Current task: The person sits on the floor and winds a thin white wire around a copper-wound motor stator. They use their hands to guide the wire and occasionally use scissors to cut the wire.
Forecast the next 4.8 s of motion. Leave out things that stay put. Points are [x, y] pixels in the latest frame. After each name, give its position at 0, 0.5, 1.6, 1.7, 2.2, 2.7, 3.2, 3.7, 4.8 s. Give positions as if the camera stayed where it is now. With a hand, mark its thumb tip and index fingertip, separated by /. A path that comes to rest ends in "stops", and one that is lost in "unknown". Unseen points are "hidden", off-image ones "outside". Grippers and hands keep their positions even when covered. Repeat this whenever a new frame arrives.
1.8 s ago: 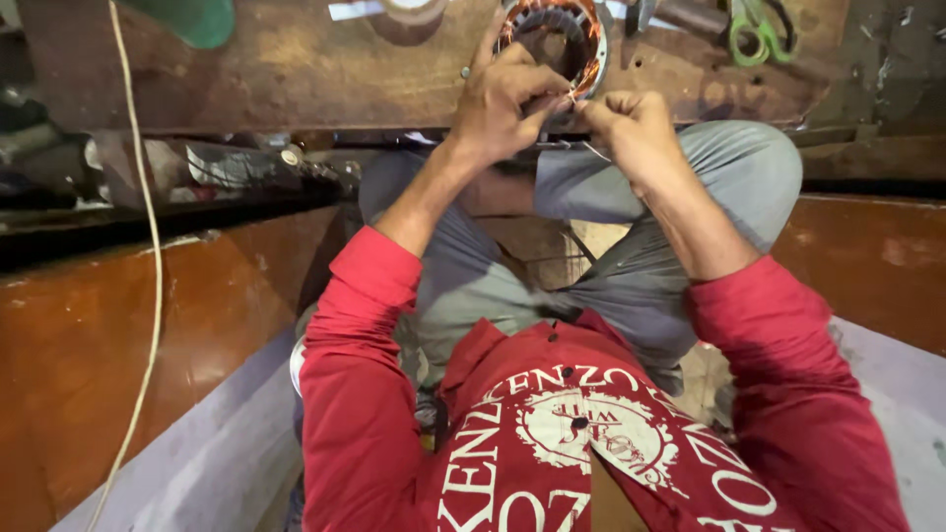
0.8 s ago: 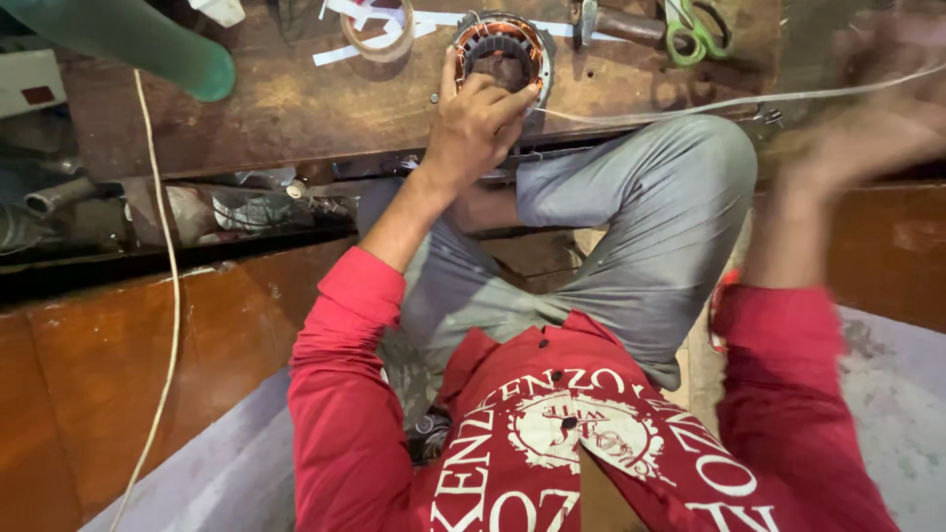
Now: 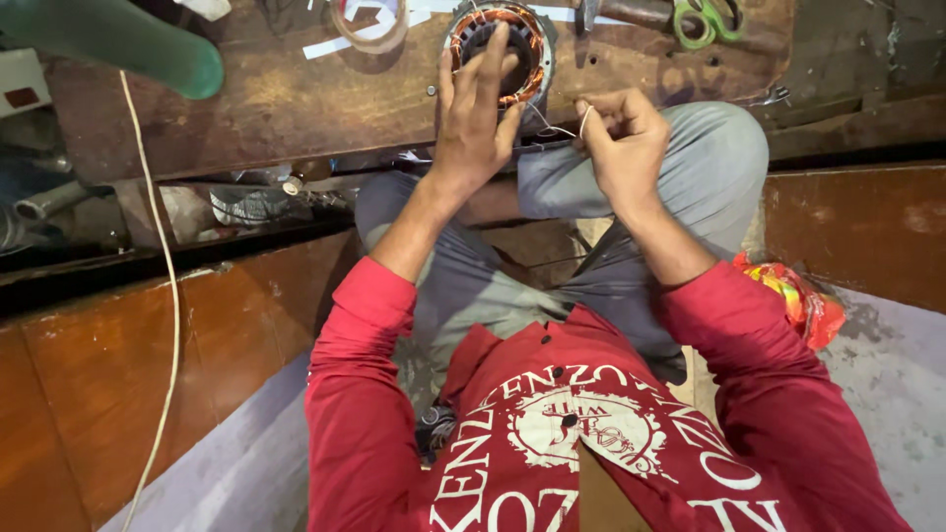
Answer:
copper-wound motor stator: [500, 55] [493, 48] [503, 57] [501, 57] [501, 50] [495, 60] [495, 79] [492, 60] [497, 64]
thin white wire: [565, 132] [539, 131] [570, 81] [546, 106] [537, 103] [555, 110] [634, 87] [561, 123] [516, 76]
left hand: [519, 106]/[496, 29] [519, 102]/[490, 26] [519, 114]/[505, 39] [519, 109]/[504, 39] [523, 105]/[500, 35] [525, 101]/[498, 30] [518, 116]/[496, 54] [520, 105]/[514, 48] [525, 112]/[481, 36]
right hand: [584, 100]/[591, 105] [539, 84]/[556, 107] [590, 97]/[576, 110] [615, 69]/[593, 105] [547, 102]/[563, 126] [570, 94]/[584, 96] [717, 5]/[718, 10] [582, 87]/[586, 95] [535, 83]/[537, 71]

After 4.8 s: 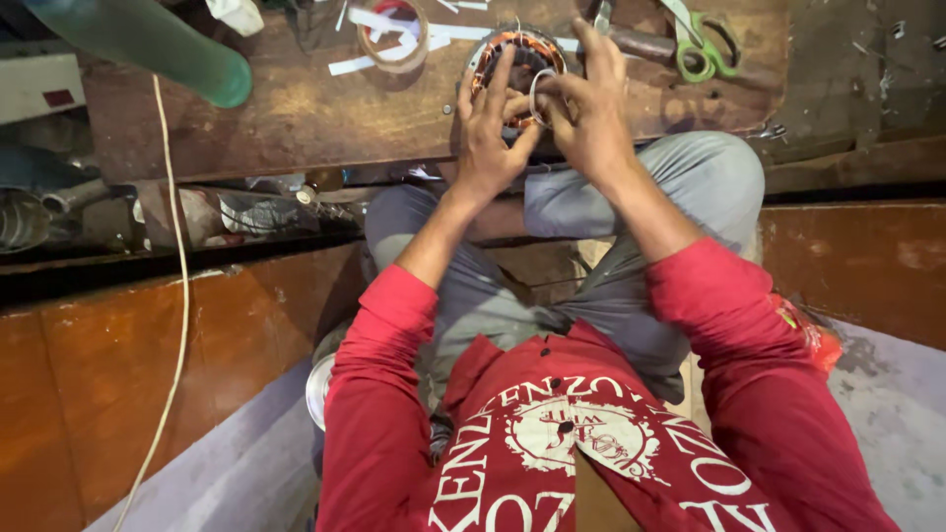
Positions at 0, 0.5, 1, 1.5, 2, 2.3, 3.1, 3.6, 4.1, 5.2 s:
thin white wire: [535, 89] [571, 137] [560, 111] [549, 126] [653, 94] [610, 100] [573, 83] [566, 102] [645, 73] [573, 143]
left hand: [541, 123]/[504, 49] [533, 118]/[522, 55] [535, 126]/[541, 110] [539, 121]/[539, 100] [533, 130]/[538, 102] [531, 137]/[556, 87] [532, 128]/[556, 78] [517, 139]/[552, 88] [519, 140]/[554, 86] [522, 117]/[514, 48]
right hand: [552, 95]/[555, 84] [589, 173]/[594, 167] [574, 103]/[585, 112] [564, 122]/[584, 150] [780, 101]/[790, 75] [643, 134]/[665, 74] [573, 103]/[573, 80] [578, 122]/[579, 77] [744, 28]/[759, 10] [600, 128]/[602, 124]

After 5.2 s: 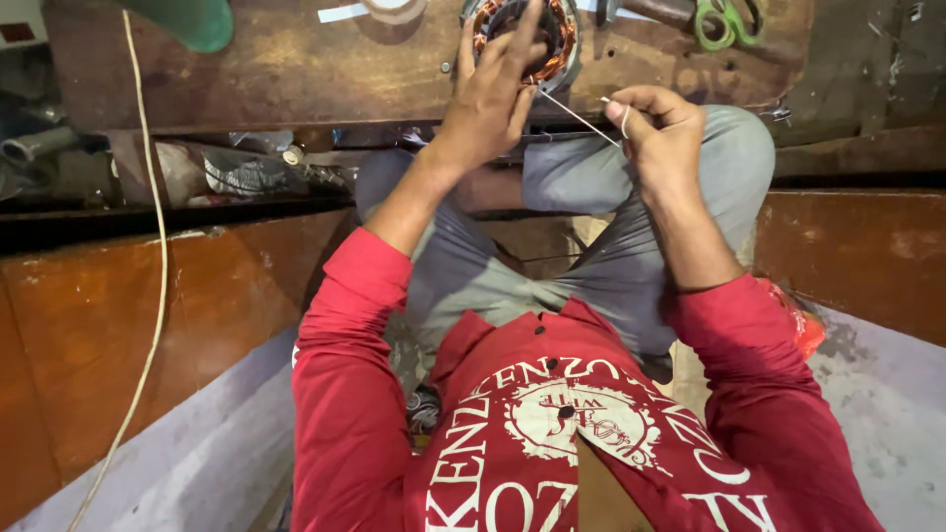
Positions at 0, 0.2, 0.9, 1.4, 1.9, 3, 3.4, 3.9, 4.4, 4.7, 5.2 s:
copper-wound motor stator: [522, 37] [524, 39] [519, 38] [526, 33] [520, 30] [532, 43] [544, 42] [536, 45] [536, 33] stops
thin white wire: [582, 120] [583, 118] [555, 47] [570, 101] [582, 73] [569, 90] [643, 58] [573, 64] [579, 113] [576, 111] [566, 112]
left hand: [531, 89]/[528, 9] [530, 92]/[523, 8] [535, 94]/[517, 8] [541, 90]/[530, 9] [548, 74]/[544, 74] [561, 90]/[548, 83] [561, 85]/[568, 53] [564, 86]/[551, 13] [552, 79]/[553, 16] [549, 80]/outside [548, 80]/[532, 2]
right hand: [612, 105]/[615, 100] [609, 101]/[612, 95] [559, 73]/[570, 48] [585, 131]/[596, 123] [614, 56]/[598, 65] [576, 90]/[603, 98] [711, 64]/[721, 39] [579, 39]/[566, 25] [618, 95]/[616, 92] [604, 101]/[605, 98] [568, 70]/[574, 79]

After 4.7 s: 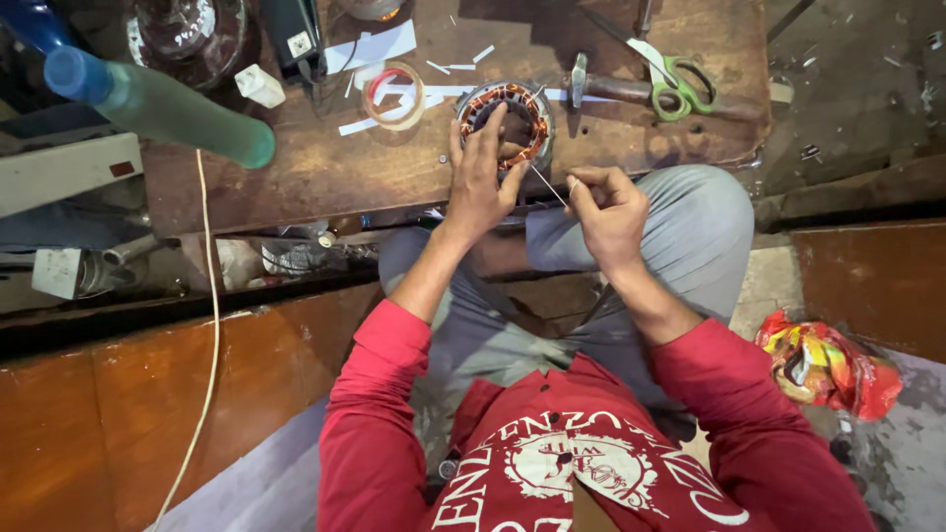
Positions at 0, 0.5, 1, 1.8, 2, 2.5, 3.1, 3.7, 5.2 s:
thin white wire: [551, 188] [543, 189] [529, 149] [512, 145] [516, 147] [558, 167] [547, 166] [584, 158] [553, 183]
left hand: [524, 165]/[498, 104] [521, 166]/[494, 111] [522, 170]/[486, 112] [522, 169]/[489, 114] [523, 168]/[489, 113] [524, 169]/[495, 110] [530, 173]/[531, 162] [527, 174]/[520, 163] [525, 169]/[511, 108]
right hand: [575, 178]/[576, 174] [539, 155]/[548, 161] [544, 127]/[542, 121] [523, 155]/[520, 144] [536, 146]/[527, 127] [589, 134]/[589, 133] [553, 171]/[559, 195] [619, 161]/[613, 151] [578, 173]/[581, 174]

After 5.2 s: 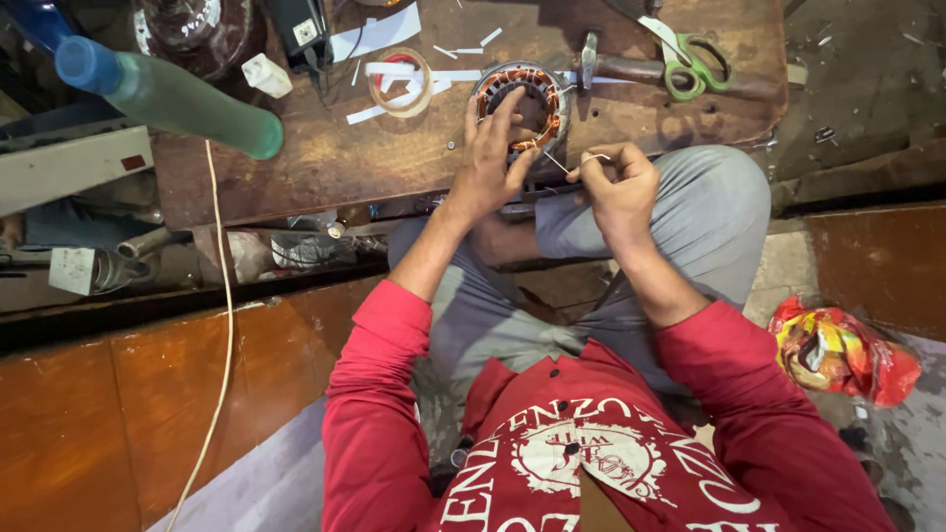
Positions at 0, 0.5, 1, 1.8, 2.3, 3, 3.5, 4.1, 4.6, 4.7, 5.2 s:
thin white wire: [560, 166] [558, 160] [559, 149] [564, 99] [554, 138] [555, 137] [563, 141] [563, 142] [543, 160] [535, 161] [543, 168]
left hand: [532, 152]/[516, 88] [532, 149]/[516, 84] [530, 148]/[514, 88] [530, 153]/[511, 86] [540, 150]/[520, 91] [540, 157]/[513, 90] [544, 153]/[504, 85] [543, 154]/[505, 83] [530, 175]/[529, 132] [523, 174]/[525, 132] [525, 184]/[539, 135]
right hand: [586, 155]/[589, 156] [584, 150]/[586, 153] [558, 126]/[566, 119] [577, 104]/[597, 76] [565, 124]/[550, 119] [552, 132]/[566, 114] [553, 134]/[571, 119] [559, 141]/[576, 129] [550, 163]/[558, 158] [547, 174]/[555, 171] [558, 180]/[562, 178]

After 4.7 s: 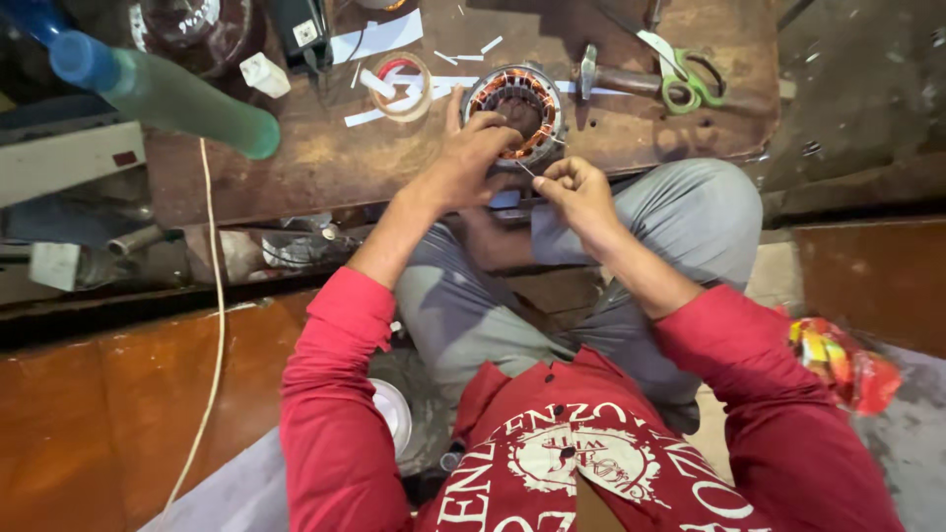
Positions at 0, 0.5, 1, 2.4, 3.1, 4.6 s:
copper-wound motor stator: [513, 115] [527, 112] [542, 100] [479, 126] stops
thin white wire: [528, 170] [537, 176] hidden [489, 171] [509, 140] [509, 140]
left hand: [515, 182]/[518, 140] [517, 191]/[532, 144] [553, 175]/[574, 120] [485, 190]/[491, 186] [547, 269]/[543, 250] [536, 232]/[536, 226]
right hand: [540, 182]/[547, 180] [550, 188]/[554, 187] [533, 190]/[531, 192] [497, 220]/[499, 210] [533, 244]/[558, 209] [563, 174]/[566, 178]

